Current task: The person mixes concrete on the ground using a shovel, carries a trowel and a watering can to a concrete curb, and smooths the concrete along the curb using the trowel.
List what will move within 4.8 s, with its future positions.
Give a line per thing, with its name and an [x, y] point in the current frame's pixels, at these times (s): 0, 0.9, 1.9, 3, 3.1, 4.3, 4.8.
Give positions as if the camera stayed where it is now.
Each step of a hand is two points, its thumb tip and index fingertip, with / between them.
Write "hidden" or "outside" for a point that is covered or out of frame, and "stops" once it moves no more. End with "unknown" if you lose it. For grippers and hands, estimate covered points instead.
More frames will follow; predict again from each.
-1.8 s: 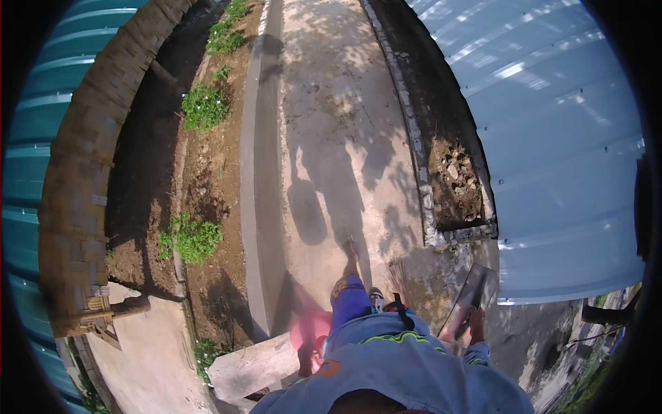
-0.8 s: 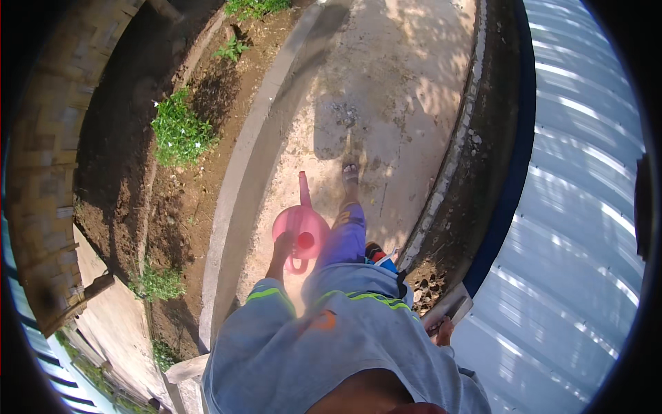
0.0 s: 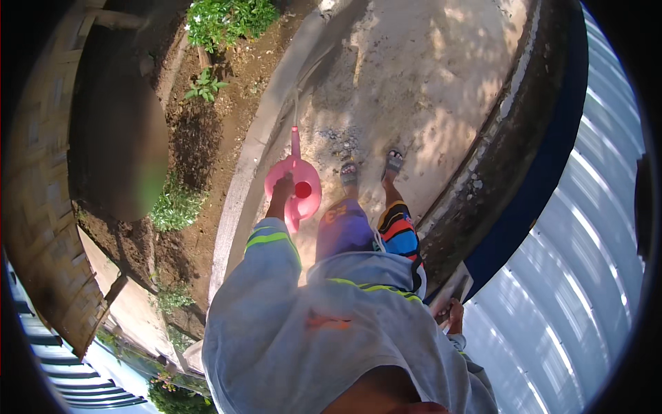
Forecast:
pink watering can: [294, 186] [326, 115] [302, 200] [330, 216] [330, 213] [325, 217] [325, 217]
rectangular float trowel: [451, 293] [514, 182] [496, 82] [277, 121] [282, 92] [323, 35] [292, 85]
left hand: [292, 190]/[290, 177] [310, 101]/[309, 118] [287, 195]/[294, 204] [345, 224]/[350, 225] [347, 222]/[353, 225] [368, 187]/[363, 194] [369, 196]/[363, 199]
right hand: [451, 301]/[447, 306] [517, 181]/[516, 186] [504, 85]/[507, 94] [280, 118]/[280, 111] [283, 95]/[285, 91] [327, 35]/[329, 34] [291, 88]/[301, 81]

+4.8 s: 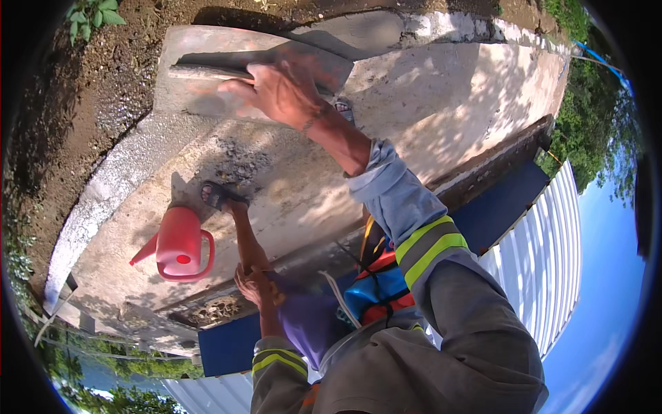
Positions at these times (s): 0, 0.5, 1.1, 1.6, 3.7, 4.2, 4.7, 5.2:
rectangular float trowel: [248, 72] [204, 91] [187, 106] [200, 70] [141, 128] [255, 71] [155, 139] [309, 48]
left hand: [252, 267]/[242, 263] [257, 261]/[247, 258] [279, 262]/[261, 260] [267, 262]/[257, 257] [275, 258]/[262, 256] [270, 257]/[258, 255] [266, 262]/[255, 258] [266, 262]/[258, 259]
right hand: [243, 81]/[269, 74] [171, 111]/[207, 102] [195, 117]/[214, 96] [220, 72]/[205, 69] [136, 129]/[144, 108] [263, 83]/[254, 72] [136, 162]/[163, 145] [308, 55]/[328, 53]

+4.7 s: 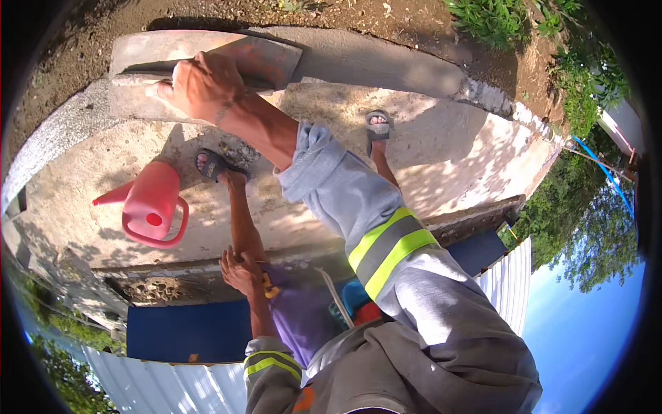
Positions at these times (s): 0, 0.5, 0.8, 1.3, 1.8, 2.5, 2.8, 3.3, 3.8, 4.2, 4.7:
pink watering can: [152, 201] [152, 201] [152, 201] [152, 201] [152, 201] [152, 201] [152, 201] [152, 201] [152, 201] [152, 201] [165, 215]
rectangular float trowel: [202, 72] [379, 64] [173, 80] [356, 150] [368, 101] [238, 100] [310, 90] [286, 107] [206, 302] [205, 314] [294, 343]
left hand: [241, 255]/[230, 249] [242, 255]/[232, 250] [245, 249]/[229, 243] [337, 160]/[324, 144] [343, 103]/[344, 100] [220, 101]/[230, 99] [283, 93]/[285, 88] [264, 120]/[269, 115] [203, 320]/[199, 309] [207, 322]/[210, 322] [294, 345]/[291, 347]
right hand: [171, 85]/[204, 84] [382, 69]/[388, 76] [143, 104]/[179, 92] [382, 200]/[373, 181] [426, 181]/[426, 173] [406, 166]/[407, 162] [406, 162]/[408, 157] [399, 163]/[397, 151] [375, 155]/[376, 144] [173, 223]/[175, 203] [160, 229]/[171, 233]

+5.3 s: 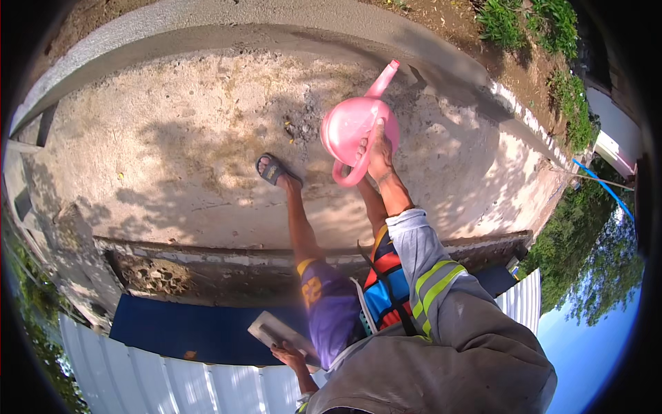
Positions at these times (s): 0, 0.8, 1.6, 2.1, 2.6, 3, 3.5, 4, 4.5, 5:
pink watering can: [359, 131] [355, 137] [430, 153] [322, 123] [379, 137] [396, 145] [239, 138] [197, 162] stops
rectangular float trowel: [281, 339] [267, 353] [273, 342] [275, 351] [270, 351] [269, 329] [292, 322] [296, 232] [321, 41] [333, 48]
left hand: [284, 343]/[273, 346] [267, 355]/[256, 358] [274, 343]/[262, 346] [272, 352]/[265, 355] [267, 353]/[260, 354] [263, 334]/[257, 334] [283, 336]/[280, 329] [297, 244]/[293, 239] [316, 41]/[308, 42] [330, 53]/[325, 50]
right hand: [380, 120]/[365, 136] [391, 114]/[380, 136] [430, 143]/[428, 145] [318, 93]/[324, 117] [399, 107]/[390, 134] [389, 160]/[396, 152] [241, 157]/[245, 145] [229, 143]/[225, 136] [371, 130]/[361, 127] [406, 114]/[392, 94]

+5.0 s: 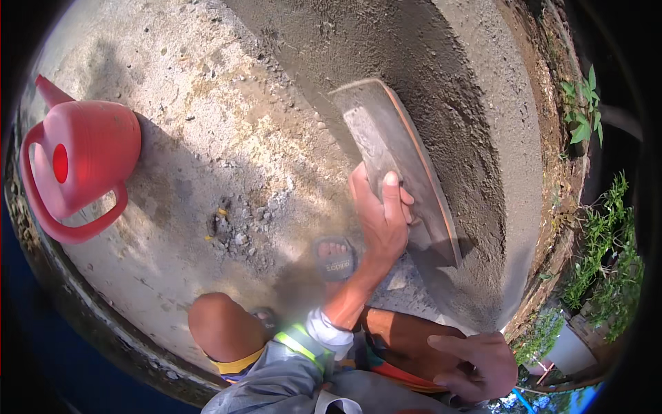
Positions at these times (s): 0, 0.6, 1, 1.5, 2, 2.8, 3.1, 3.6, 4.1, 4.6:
rectangular float trowel: [398, 171] [303, 79] [345, 103] [347, 132] [356, 84] [355, 116] [308, 94] [337, 127] [365, 104] [403, 71]
left hand: [390, 176]/[381, 162] [290, 52]/[300, 52] [317, 89]/[313, 88] [318, 112]/[317, 114] [315, 66]/[312, 65] [317, 86]/[312, 88] [291, 76]/[292, 84] [316, 99]/[312, 106] [343, 82]/[334, 86] [381, 58]/[353, 52]
right hand: [432, 383]/[438, 341] [473, 386]/[476, 344] [469, 360]/[474, 320] [472, 340]/[475, 308] [478, 336]/[481, 295] [478, 336]/[483, 289] [480, 334]/[485, 286] [486, 326]/[498, 276] [491, 329]/[506, 274] [464, 365]/[479, 313]

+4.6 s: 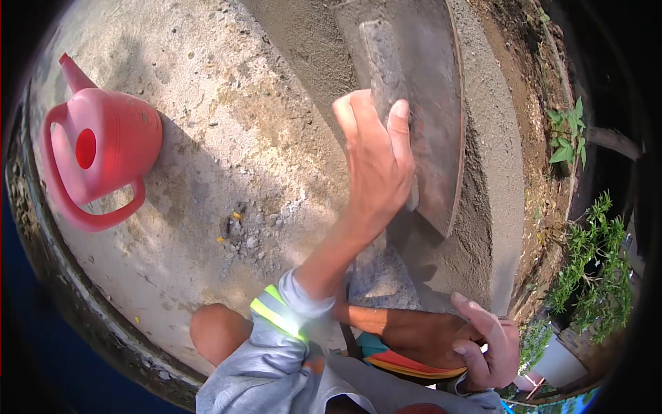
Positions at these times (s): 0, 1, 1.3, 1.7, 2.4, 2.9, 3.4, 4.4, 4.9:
pink watering can: [103, 145] [103, 145] [103, 145] [103, 145] [103, 145] [99, 144] [104, 145] [107, 137] [113, 126]
rectangular float trowel: [409, 109] outside [393, 42] [384, 116] [609, 225] [499, 225] [417, 12] [500, 295] [494, 167]
left hand: [393, 98]/[369, 90] outside [355, 1]/[338, 14] [355, 75]/[348, 80] [548, 291]/[540, 245] [70, 137]/[44, 130] [69, 145]/[51, 129] [65, 139]/[65, 131] [69, 121]/[69, 119]
right hand: [456, 341]/[465, 297] [484, 363]/[497, 321] [481, 366]/[495, 321] [481, 357]/[494, 319] [491, 361]/[560, 336] [531, 218]/[527, 209] outside [506, 306]/[510, 291] [502, 154]/[505, 134]

